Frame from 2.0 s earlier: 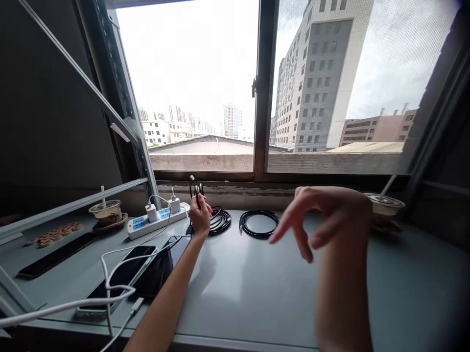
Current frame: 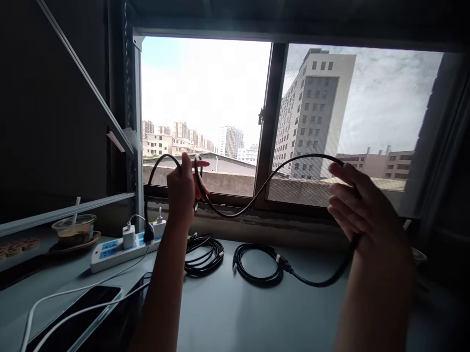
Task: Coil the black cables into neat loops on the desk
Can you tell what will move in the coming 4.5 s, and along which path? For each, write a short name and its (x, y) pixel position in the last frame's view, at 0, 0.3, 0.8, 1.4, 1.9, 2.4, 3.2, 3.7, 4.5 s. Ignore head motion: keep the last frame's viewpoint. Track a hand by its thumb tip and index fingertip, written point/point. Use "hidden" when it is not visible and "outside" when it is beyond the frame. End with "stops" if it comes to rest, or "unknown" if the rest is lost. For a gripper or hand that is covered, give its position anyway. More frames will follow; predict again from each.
black cable: (246, 200) (253, 205) (267, 218) (276, 211) (272, 233) (297, 254) (270, 227) (279, 193) (291, 184)
left hand: (189, 151)/(207, 167) (173, 148)/(190, 185) (201, 151)/(220, 195) (236, 165)/(238, 200) (260, 180)/(258, 221) (266, 207)/(263, 180) (255, 188)/(247, 204) (271, 203)/(274, 224) (272, 200)/(280, 208)
right hand: (341, 166)/(326, 171) (318, 173)/(308, 167) (267, 191)/(264, 187) (275, 185)/(277, 166) (256, 217)/(255, 182) (289, 210)/(285, 191) (272, 193)/(257, 192) (294, 175)/(291, 157) (314, 175)/(315, 165)

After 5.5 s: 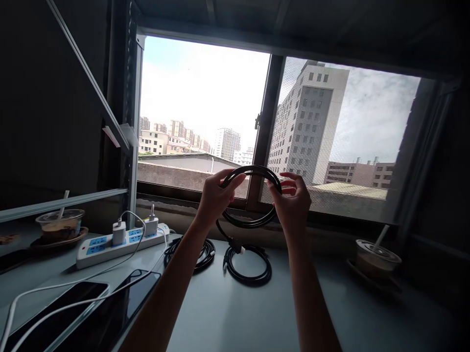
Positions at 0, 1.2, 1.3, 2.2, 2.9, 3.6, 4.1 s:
black cable: (250, 198) (247, 194) (248, 194) (246, 203) (258, 213) (251, 255) (251, 257)
left hand: (245, 177)/(244, 177) (244, 171)/(236, 181) (247, 171)/(237, 180) (241, 173)/(227, 196) (255, 211)/(250, 219) (235, 252)/(237, 261) (240, 246)/(236, 240)
right hand: (270, 183)/(278, 177) (259, 196)/(264, 200) (260, 194)/(264, 198) (253, 198)/(257, 189) (268, 200)/(265, 196) (262, 244)/(264, 248) (263, 253)/(264, 251)

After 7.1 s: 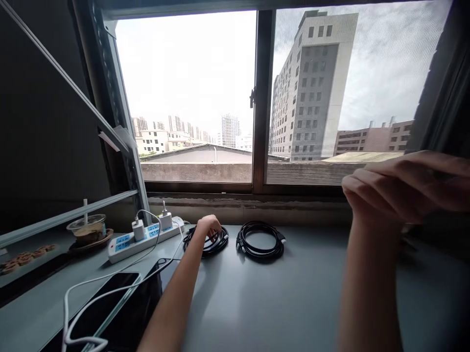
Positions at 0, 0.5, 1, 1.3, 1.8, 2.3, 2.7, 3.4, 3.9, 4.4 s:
black cable: (206, 239) (207, 241) (201, 202) (192, 193) (219, 179) (245, 190) (241, 190) (250, 184) (265, 180) (259, 199)
left hand: (222, 234)/(218, 233) (221, 229)/(216, 229) (193, 171)/(195, 185) (194, 155)/(199, 173) (169, 147)/(186, 170) (165, 146)/(171, 181) (185, 149)/(193, 189) (174, 162)/(201, 177) (220, 165)/(235, 187) (244, 174)/(246, 201)
right hand: outside/(469, 202) (435, 173)/(425, 185) (313, 252)/(277, 256) (230, 213)/(232, 208) (262, 178)/(255, 165) (339, 158)/(345, 141) (266, 170)/(257, 173) (272, 165)/(280, 171) (282, 159)/(280, 158) (251, 181)/(247, 181)

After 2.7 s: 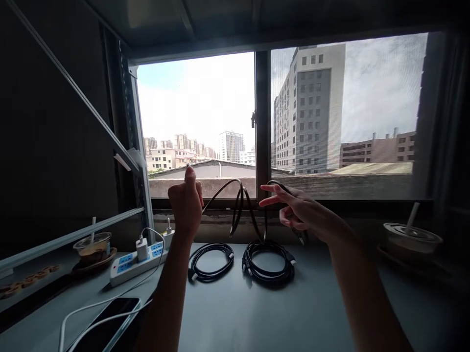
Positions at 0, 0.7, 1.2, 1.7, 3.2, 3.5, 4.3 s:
black cable: (246, 207) (255, 201) (270, 196) (265, 216) (263, 214) (255, 204) (266, 200)
left hand: (193, 169)/(200, 207) (182, 180)/(207, 195) (225, 182)/(240, 204) (248, 190)/(252, 218) (250, 203)/(253, 210) (241, 189)/(234, 204) (250, 190)/(250, 200)
right hand: (270, 186)/(262, 189) (275, 182)/(284, 187) (286, 174)/(284, 174) (256, 198)/(252, 197) (264, 201)/(255, 192) (267, 191)/(263, 181) (271, 184)/(283, 200)

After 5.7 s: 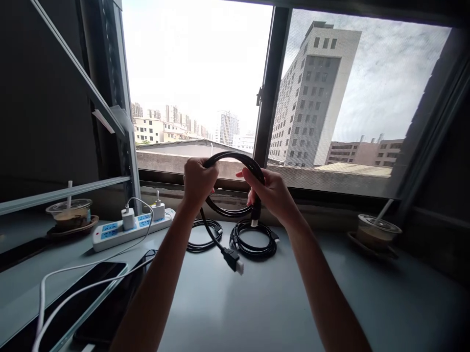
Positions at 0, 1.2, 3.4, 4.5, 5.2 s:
black cable: (233, 186) (256, 222) (256, 229) stops
left hand: (217, 165)/(211, 177) (245, 215)/(240, 207) (278, 242)/(271, 243) (249, 229)/(239, 223) (243, 226)/(241, 219)
right hand: (243, 172)/(237, 179) (269, 218)/(260, 201) (267, 232)/(273, 230) (264, 228)/(267, 228) (260, 219)/(262, 225)

